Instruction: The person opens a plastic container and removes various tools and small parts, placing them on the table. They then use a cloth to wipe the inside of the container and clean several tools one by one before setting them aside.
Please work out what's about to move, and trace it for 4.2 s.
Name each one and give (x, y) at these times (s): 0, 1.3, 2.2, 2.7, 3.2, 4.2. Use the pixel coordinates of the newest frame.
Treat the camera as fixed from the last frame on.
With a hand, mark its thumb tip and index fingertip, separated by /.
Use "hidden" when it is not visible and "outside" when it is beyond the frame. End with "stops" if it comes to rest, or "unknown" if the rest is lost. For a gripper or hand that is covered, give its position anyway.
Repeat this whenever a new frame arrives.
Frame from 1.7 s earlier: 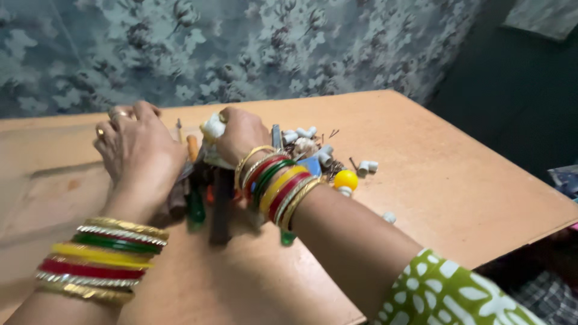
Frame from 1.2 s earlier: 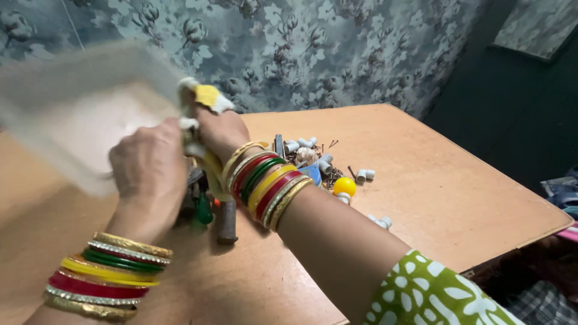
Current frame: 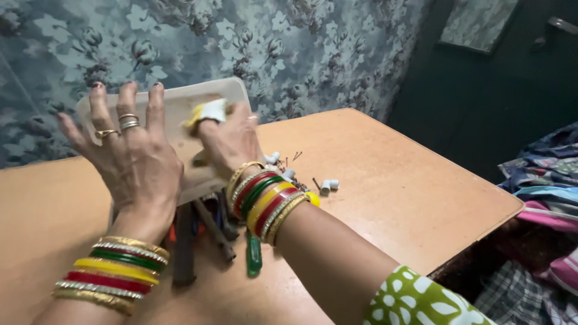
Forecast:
clear plastic container: (172, 140) (190, 140) (198, 143) (203, 140) (199, 140) (193, 144)
yellow and white cloth: (208, 114) (241, 113) (206, 151) (144, 123) (152, 114) (236, 134)
left hand: (152, 130)/(150, 89) (135, 159)/(128, 104) (136, 160)/(114, 104) (138, 157)/(124, 99) (132, 154)/(105, 103) (134, 176)/(124, 109)
right hand: (200, 122)/(233, 110) (231, 126)/(235, 119) (210, 171)/(232, 156) (163, 156)/(149, 139) (170, 144)/(156, 125) (223, 174)/(230, 174)

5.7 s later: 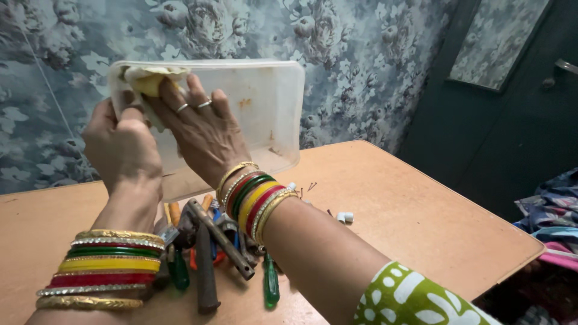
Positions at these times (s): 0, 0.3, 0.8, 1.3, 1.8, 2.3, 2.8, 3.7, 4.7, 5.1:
clear plastic container: (212, 122) (184, 115) (197, 115) (184, 100) (195, 112) (204, 132) (164, 120) (146, 145) (64, 192) outside
yellow and white cloth: (152, 83) (243, 74) (230, 128) (174, 145) (249, 84) (239, 111) (201, 101) (156, 120) (147, 162) (81, 212)
left hand: (126, 99)/(141, 105) (112, 119)/(119, 101) (123, 118)/(119, 84) (131, 114)/(101, 87) (214, 141)/(170, 82) (170, 76)/(112, 72) (180, 90)/(108, 86) (129, 128)/(91, 121) outside outside
right hand: (190, 130)/(147, 88) (220, 146)/(240, 80) (207, 158)/(236, 129) (176, 173)/(190, 165) (254, 87)/(228, 98) (243, 114)/(229, 115) (195, 103)/(184, 114) (149, 132)/(150, 120) (132, 181)/(166, 151) (72, 227)/(90, 213)

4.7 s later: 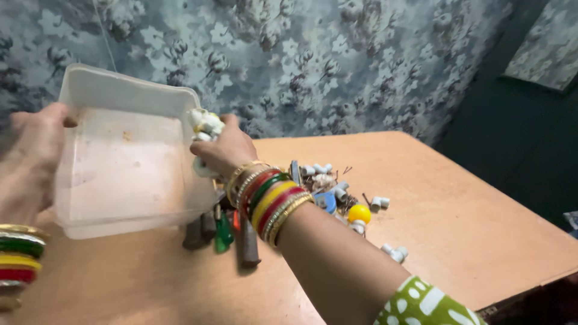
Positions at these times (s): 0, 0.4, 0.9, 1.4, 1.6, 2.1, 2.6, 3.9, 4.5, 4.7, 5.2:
clear plastic container: (134, 152) (74, 206) (71, 221) (103, 214) stops
yellow and white cloth: (205, 131) (144, 172) (134, 186) (236, 149) (274, 159) (274, 178) (251, 182) (288, 110) (278, 125) (283, 131) (251, 143)
dark flat steel chisel: (248, 239) (248, 239) (248, 239) (248, 239) (248, 239) (248, 239) (224, 198) (275, 145) (259, 123) (248, 124) (257, 102)
left hand: (73, 118)/(73, 122) (28, 198)/(27, 187) (10, 217)/(9, 192) (188, 159)/(184, 144) (227, 186)/(218, 183) (236, 182)/(219, 178) (225, 219)/(214, 198) (271, 129)/(243, 122) (219, 100)/(205, 116) (209, 78)/(189, 90) (265, 57)/(214, 38)
right hand: (192, 146)/(220, 123) (137, 184)/(151, 174) (112, 183)/(132, 177) (219, 140)/(230, 137) (258, 157)/(266, 155) (260, 174)/(271, 169) (244, 185)/(256, 163) (297, 90)/(278, 101) (305, 107)/(283, 114) (313, 113)/(302, 124) (255, 104)/(239, 129)

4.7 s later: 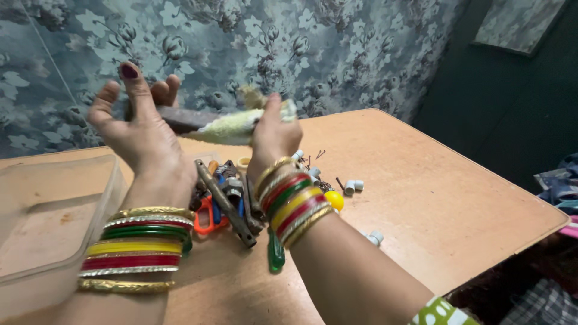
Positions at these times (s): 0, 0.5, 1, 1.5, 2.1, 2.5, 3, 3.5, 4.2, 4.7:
yellow and white cloth: (242, 122) (201, 139) (181, 138) (109, 208) (47, 205) (102, 184) (247, 174) (234, 192) (214, 124) (200, 83)
dark flat steel chisel: (185, 119) (181, 93) (141, 99) (25, 167) (41, 247) (46, 235) stops
metal tube spanner: (225, 204) (225, 204) (225, 204) (225, 204) (225, 204) (225, 204) (225, 204) (234, 221) (193, 114) (213, 98)
left hand: (127, 67)/(112, 84) (186, 36)/(124, 16) (151, 85)/(151, 96) (32, 134)/(45, 149) (53, 219)/(45, 225) (67, 165)/(49, 148) (219, 189)/(215, 161) (216, 195)/(196, 175) (196, 125)/(201, 118) (203, 123)/(205, 117)
right hand: (273, 99)/(264, 113) (197, 95)/(188, 124) (202, 99)/(197, 124) (73, 183)/(81, 162) (60, 210)/(58, 198) (85, 182)/(99, 154) (228, 179)/(238, 155) (231, 194)/(228, 177) (204, 126)/(211, 112) (221, 59)/(208, 71)

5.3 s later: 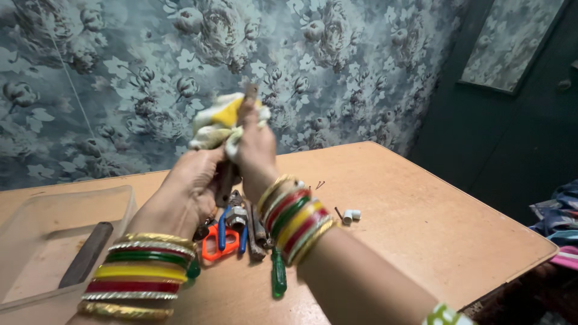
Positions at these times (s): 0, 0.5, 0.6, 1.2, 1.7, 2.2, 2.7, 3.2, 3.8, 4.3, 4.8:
yellow and white cloth: (224, 122) (217, 123) (209, 120) (212, 154) (231, 160) (244, 134) (236, 167) (233, 161) (221, 160) (183, 184) (104, 218)
metal tube spanner: (235, 149) (203, 120) (193, 112) (186, 123) (212, 116) (228, 120) (227, 116) (196, 100) (182, 92) (83, 127) hidden
left hand: (228, 147)/(233, 145) (193, 99)/(203, 114) (194, 101)/(204, 120) (180, 95)/(174, 91) (206, 81)/(202, 89) (235, 93)/(228, 99) (232, 110)/(236, 106) (199, 70)/(190, 79) (202, 77)/(191, 97) (102, 136)/(105, 138) (93, 238)/(98, 232)
right hand: (254, 105)/(231, 116) (219, 143)/(225, 104) (212, 150)/(207, 94) (201, 170)/(208, 129) (218, 151)/(228, 128) (226, 130)/(236, 123) (220, 142)/(230, 133) (209, 151)/(220, 132) (201, 148)/(213, 138) (158, 172)/(174, 160) (97, 219)/(98, 200)

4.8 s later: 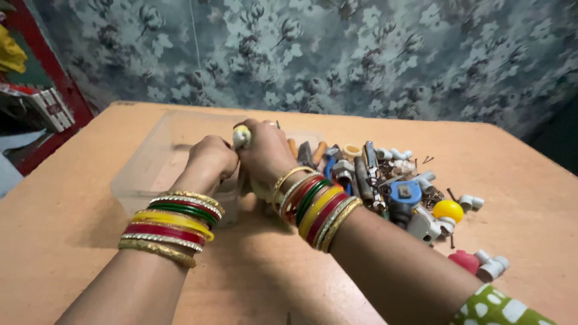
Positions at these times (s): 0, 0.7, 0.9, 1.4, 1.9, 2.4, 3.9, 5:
yellow and white cloth: (244, 149) (365, 143) (406, 160) (426, 170) (430, 174) (428, 171) (378, 75) (387, 79)
blue tape measure: (405, 192) (405, 192) (405, 192) hidden hidden hidden hidden (427, 85)
left hand: (227, 164)/(228, 160) (337, 142)/(336, 126) (370, 167)/(368, 152) (401, 197)/(387, 177) (395, 183)/(391, 167) (389, 166)/(386, 159) (380, 75)/(405, 83) (361, 59)/(382, 80)
right hand: (240, 148)/(240, 131) (355, 122)/(356, 108) (395, 137)/(397, 123) (426, 141)/(435, 132) (425, 144)/(433, 135) (419, 142)/(425, 134) (376, 86)/(365, 74) (393, 75)/(384, 70)

